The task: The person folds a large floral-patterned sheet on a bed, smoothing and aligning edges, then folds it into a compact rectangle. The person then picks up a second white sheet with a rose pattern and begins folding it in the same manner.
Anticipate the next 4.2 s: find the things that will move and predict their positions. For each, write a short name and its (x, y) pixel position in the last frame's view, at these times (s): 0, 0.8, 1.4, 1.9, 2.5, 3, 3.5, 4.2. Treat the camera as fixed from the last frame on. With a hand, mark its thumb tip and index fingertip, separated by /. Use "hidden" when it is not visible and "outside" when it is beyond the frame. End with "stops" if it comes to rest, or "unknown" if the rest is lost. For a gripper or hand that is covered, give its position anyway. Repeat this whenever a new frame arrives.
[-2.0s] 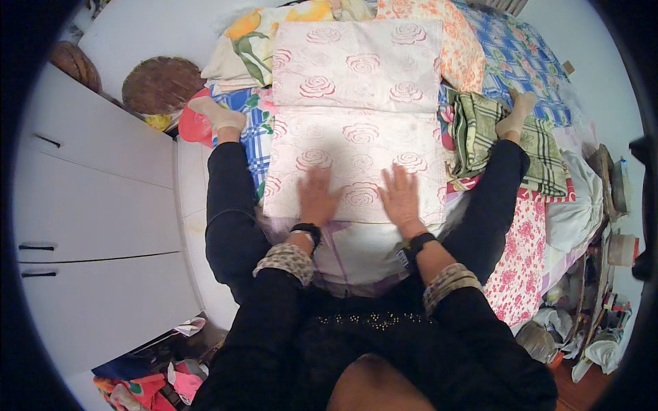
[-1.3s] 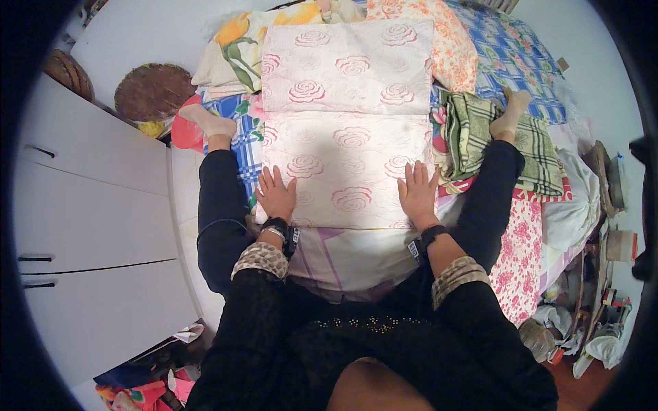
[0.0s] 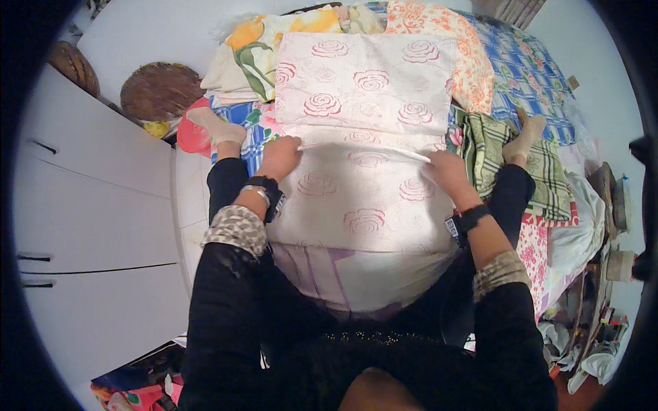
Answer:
white sheet with pink rose pattern: (364, 139) (360, 242) (360, 189) (357, 190) (358, 214) (359, 219) (358, 231) (358, 260)
left hand: (299, 152)/(296, 146) (260, 361)/(268, 352) (363, 224)/(358, 198) (322, 213)/(303, 191) (343, 278)/(354, 247) (290, 277)/(285, 251) (294, 362)/(309, 342) (238, 334)/(256, 323)
right hand: (429, 166)/(427, 158) (430, 363)/(424, 355) (361, 227)/(365, 204) (416, 200)/(427, 181) (385, 272)/(381, 247) (421, 301)/(423, 278) (433, 362)/(422, 344) (481, 328)/(479, 324)

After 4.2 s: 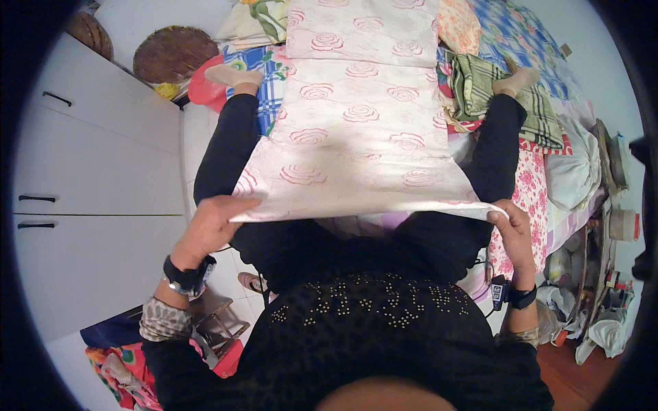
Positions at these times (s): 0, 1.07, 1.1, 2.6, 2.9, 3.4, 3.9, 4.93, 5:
white sheet with pink rose pattern: (360, 118) (363, 78) (363, 79) (361, 78) stops
left hand: (239, 220)/(259, 203) (289, 124)/(278, 124) (288, 125)/(276, 123) (375, 131)/(369, 110) (367, 132)/(361, 110) (318, 114)/(306, 97) (325, 88)/(316, 70) (329, 125)/(317, 106) (326, 124)/(313, 105)
right hand: (489, 213)/(487, 212) (430, 112)/(431, 109) (430, 112)/(432, 108) (438, 135)/(444, 133) (364, 130)/(368, 111) (403, 116)/(412, 102) (403, 91)/(408, 77) (398, 120)/(407, 104) (401, 119)/(409, 103)

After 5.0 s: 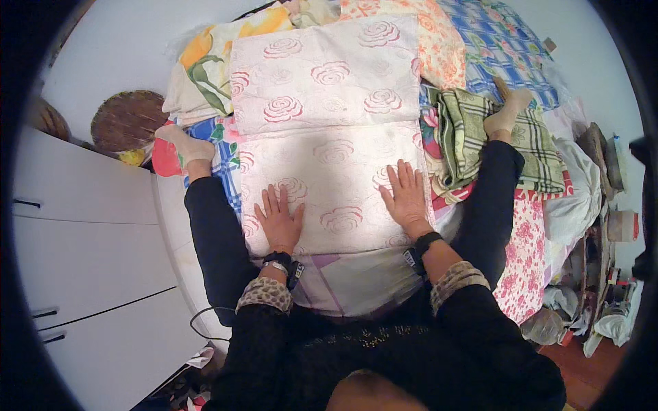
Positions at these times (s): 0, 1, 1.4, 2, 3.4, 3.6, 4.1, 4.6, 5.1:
left hand: (299, 206)/(281, 187) (285, 198)/(264, 182) (269, 203)/(245, 194) (321, 205)/(307, 180) (275, 159)/(261, 140) stops
right hand: (382, 188)/(390, 166) (392, 200)/(399, 177) (406, 194)/(417, 176) (339, 206)/(341, 181) (376, 162)/(374, 141) (395, 148)/(400, 128) (396, 53)/(390, 34) (369, 41)/(366, 17) (381, 70)/(377, 58)

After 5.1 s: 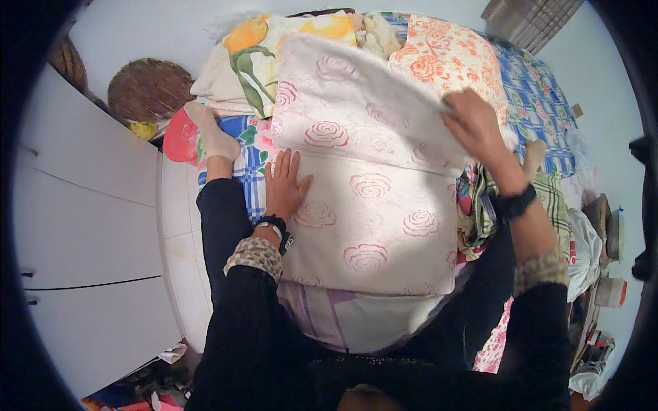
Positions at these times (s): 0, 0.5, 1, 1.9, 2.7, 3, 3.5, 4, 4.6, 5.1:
white sheet with pink rose pattern: (368, 173) (364, 226) (362, 222) (360, 220) (362, 222) (363, 221) (364, 224) (365, 222) (365, 224) (368, 216)
left hand: (308, 177)/(296, 154) (269, 196)/(271, 188) (279, 197)/(263, 175) (315, 210)/(300, 182) (295, 239)/(278, 217) (298, 239)/(279, 216) (320, 266)/(330, 246) (316, 256)/(322, 242) (341, 266)/(355, 247) (309, 241)/(319, 225)
right hand: (447, 121)/(447, 109) (416, 284)/(411, 271) (352, 210)/(356, 187) (427, 211)/(440, 193) (427, 243)/(442, 228) (429, 247)/(443, 229) (407, 275)/(412, 255) (419, 263)/(417, 252) (405, 280)/(390, 288) (415, 240)/(406, 232)

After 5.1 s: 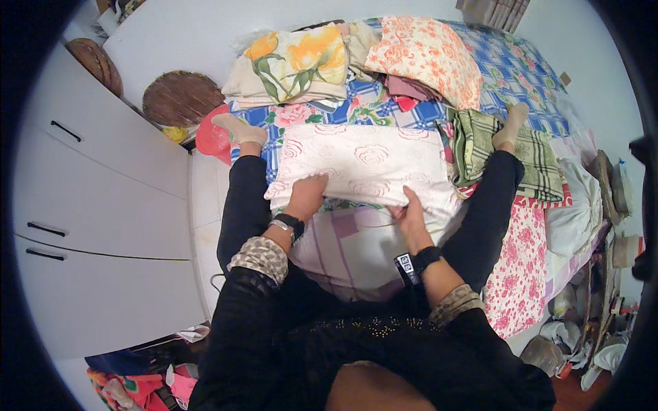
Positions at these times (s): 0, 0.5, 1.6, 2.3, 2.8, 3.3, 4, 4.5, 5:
white sheet with pink rose pattern: (363, 166) (439, 77) (352, 165) (359, 178) (356, 175) (358, 180) (359, 173) (358, 173) (360, 164)
left hand: (318, 190)/(326, 177) (387, 150)/(385, 131) (303, 184)/(315, 179) (284, 195)/(293, 192) (317, 172)/(310, 151) (314, 148)/(305, 129) (313, 206)/(314, 183) (303, 206)/(310, 184) (282, 179)/(282, 175)
right hand: (405, 184)/(399, 182) (437, 10)/(436, 14) (423, 180)/(426, 184) (429, 182)/(437, 170) (363, 183)/(366, 162) (404, 158)/(411, 140) (399, 222)/(406, 197) (418, 222)/(412, 203) (436, 151)/(427, 140)

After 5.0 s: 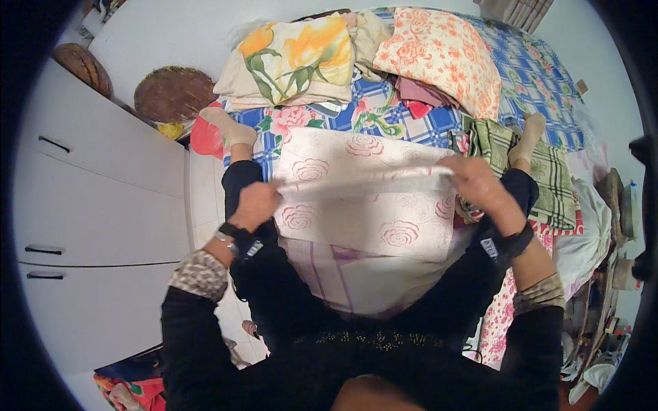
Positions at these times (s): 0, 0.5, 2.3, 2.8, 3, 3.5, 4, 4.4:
white sheet with pink rose pattern: (365, 185) (370, 134) (354, 257) (353, 276) (355, 269) (360, 223) (358, 221) (357, 237)
left hand: (278, 196)/(278, 190) (291, 40)/(287, 29) (226, 308)/(235, 301) (250, 344)/(260, 338) (265, 357)/(274, 342) (283, 269)/(283, 245) (280, 260)/(281, 236) (273, 265)/(279, 258)
right hand: (452, 176)/(442, 163) (460, 55)/(459, 48) (428, 369)/(431, 357) (425, 366)/(423, 358) (416, 366)/(416, 353) (410, 279)/(414, 265) (413, 275)/(419, 265) (403, 276)/(403, 249)

